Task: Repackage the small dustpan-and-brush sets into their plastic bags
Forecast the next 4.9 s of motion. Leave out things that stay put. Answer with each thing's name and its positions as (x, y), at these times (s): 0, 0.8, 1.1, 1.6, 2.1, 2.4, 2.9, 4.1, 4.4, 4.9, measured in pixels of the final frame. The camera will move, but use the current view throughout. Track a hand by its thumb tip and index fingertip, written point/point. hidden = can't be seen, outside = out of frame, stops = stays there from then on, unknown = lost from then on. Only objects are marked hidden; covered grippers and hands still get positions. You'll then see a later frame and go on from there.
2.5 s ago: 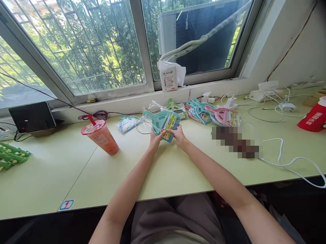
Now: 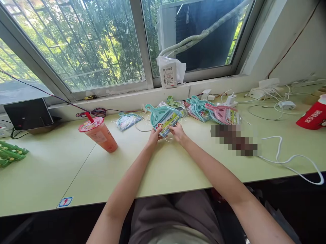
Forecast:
bagged teal dustpan-and-brush set: (164, 119) (164, 120) (168, 117) (166, 118) (166, 118) (170, 116) (167, 117) (165, 124) (166, 123) (169, 119)
left hand: (163, 127)/(162, 126) (165, 128)/(164, 126) (165, 126)/(166, 126) (163, 128)/(160, 127) (163, 128)/(160, 126) (168, 127)/(169, 127) (165, 128)/(165, 128) (162, 135)/(160, 134) (163, 135)/(161, 133) (161, 127)/(162, 123)
right hand: (168, 126)/(171, 122) (168, 127)/(172, 122) (171, 125)/(176, 119) (171, 126)/(173, 120) (171, 125)/(173, 121) (174, 122)/(177, 119) (171, 125)/(174, 120) (174, 121)/(175, 122) (175, 122)/(176, 117) (178, 122)/(180, 121)

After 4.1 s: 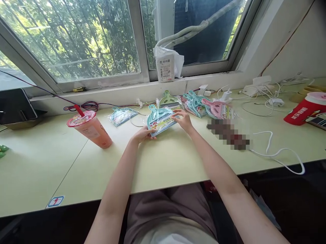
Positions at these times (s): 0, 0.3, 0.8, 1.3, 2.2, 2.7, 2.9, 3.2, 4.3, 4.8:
bagged teal dustpan-and-brush set: (161, 119) (163, 118) (167, 115) (162, 114) (162, 115) (162, 115) (161, 116) (151, 113) (173, 108) (172, 109)
left hand: (158, 131)/(156, 129) (159, 131)/(157, 128) (158, 122)/(158, 118) (152, 118)/(151, 121) (158, 123)/(154, 122) (151, 119)/(151, 121) (149, 120)/(150, 121) (142, 119)/(143, 119) (121, 127)/(113, 124) (119, 120)/(111, 121)
right hand: (171, 116)/(172, 117) (172, 118)/(173, 112) (175, 117)/(176, 116) (170, 115)/(170, 114) (166, 119)/(170, 114) (169, 115)/(169, 114) (169, 116)/(168, 114) (165, 119)/(164, 119) (183, 113)/(182, 115) (174, 116)/(173, 120)

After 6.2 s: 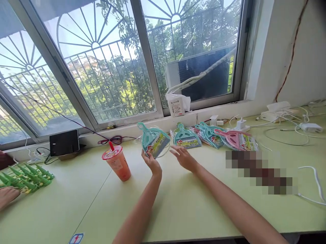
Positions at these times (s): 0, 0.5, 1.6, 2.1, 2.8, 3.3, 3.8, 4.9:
teal dustpan: (154, 141) (173, 144) (166, 148) (160, 148) (167, 146) (166, 148) (169, 149) (184, 139)
small teal brush with blue bristles: (155, 141) (172, 143) (165, 147) (159, 148) (166, 145) (166, 147) (169, 148) (184, 138)
colorful paper label card: (158, 144) (174, 148) (165, 152) (158, 151) (168, 152) (168, 153) (171, 153) (187, 142)
clear plastic bag: (154, 141) (172, 145) (164, 148) (158, 149) (164, 147) (163, 149) (161, 149) (156, 151)
left hand: (148, 151)/(142, 146) (160, 151)/(164, 150) (156, 152)/(159, 150) (151, 153)/(154, 150) (157, 150)/(160, 149) (152, 150)/(153, 145) (156, 148)/(158, 150) (151, 151)/(147, 152)
right hand: (177, 155)/(169, 151) (171, 162)/(161, 160) (171, 162)/(168, 162) (171, 161)/(172, 163) (175, 150)/(177, 149) (173, 152)/(174, 151) (177, 150)/(178, 148) (192, 141)/(193, 139)

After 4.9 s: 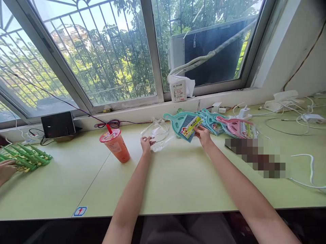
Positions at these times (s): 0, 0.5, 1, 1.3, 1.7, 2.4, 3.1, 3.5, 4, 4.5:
teal dustpan: (184, 125) (184, 124) (173, 128) (162, 135) (152, 133) (171, 134) (163, 134) (157, 139) (160, 149) (160, 149)
small teal brush with blue bristles: (184, 124) (184, 124) (173, 128) (163, 135) (153, 133) (174, 133) (175, 142) (176, 142) (185, 155) (185, 155)
colorful paper label card: (191, 127) (191, 127) (180, 131) (172, 141) (178, 154) stops
clear plastic bag: (157, 135) (150, 134) (139, 136) stops
left hand: (150, 135)/(146, 137) (148, 139)/(138, 135) (161, 135)/(162, 130) (151, 135)/(152, 133) (144, 137)/(143, 132) (168, 145)/(168, 137) (153, 137)/(154, 132) (145, 134)/(148, 134) (150, 142)/(153, 142) (149, 139)/(151, 141)
right hand: (192, 127)/(193, 125) (192, 128)/(193, 126) (183, 131)/(183, 130) (173, 138)/(173, 137) (176, 143)/(171, 135) (169, 139)/(171, 137) (171, 137)/(174, 136) (173, 131)/(177, 132) (180, 144)/(184, 143) (181, 144)/(184, 144)

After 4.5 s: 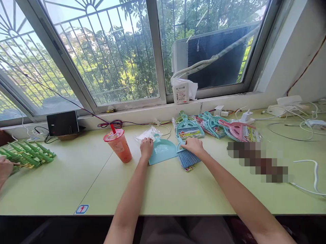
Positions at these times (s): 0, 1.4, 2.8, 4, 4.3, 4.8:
teal dustpan: (162, 150) (162, 150) (173, 148) (171, 138) (155, 133) (159, 135)
small teal brush with blue bristles: (187, 157) (189, 155) (173, 147) (171, 140) (156, 133) (159, 135)
colorful paper label card: (190, 169) (190, 169) (190, 169) (190, 169) (190, 169) (175, 162)
left hand: (151, 140)/(153, 142) (148, 139)/(150, 140) (173, 140)/(172, 136) (163, 137)/(164, 136) (151, 135)/(151, 134) (154, 136)/(153, 135)
right hand: (183, 146)/(186, 146) (198, 129)/(196, 131) (175, 137)/(174, 139) (183, 131)/(177, 135) (170, 158)/(165, 153) (177, 156)/(171, 152)

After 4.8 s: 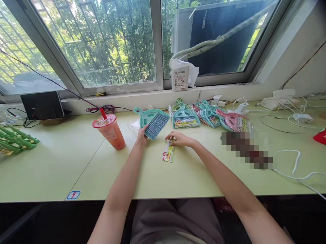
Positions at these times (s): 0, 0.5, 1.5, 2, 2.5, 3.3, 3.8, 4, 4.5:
teal dustpan: (153, 123) (162, 125) (165, 123) (170, 122) (170, 123) (174, 123) (167, 129) (164, 131) (166, 129)
small teal brush with blue bristles: (154, 123) (162, 124) (165, 121) (169, 120) (169, 122) (173, 122) (166, 128) stops
colorful paper label card: (169, 150) (165, 135) (174, 125) (175, 123) (175, 124) (179, 124) (172, 128) (169, 130) (172, 128)
clear plastic bag: (135, 125) (135, 125) (135, 125) (143, 124) (142, 124) (147, 125) (144, 126) (140, 128) (138, 130)
left hand: (148, 124)/(147, 123) (159, 127)/(159, 126) (165, 129)/(162, 124) (150, 127)/(148, 122) (151, 128)/(152, 127) (137, 131)/(138, 123) (146, 128)/(146, 130) (148, 129)/(144, 130) (146, 134)/(145, 128)
right hand: (171, 145)/(166, 141) (169, 129)/(169, 127) (167, 127)/(169, 127) (172, 127)/(174, 126) (173, 128)/(174, 127) (177, 128)/(177, 128) (171, 132)/(170, 131) (168, 134)/(168, 132) (171, 132)/(171, 130)

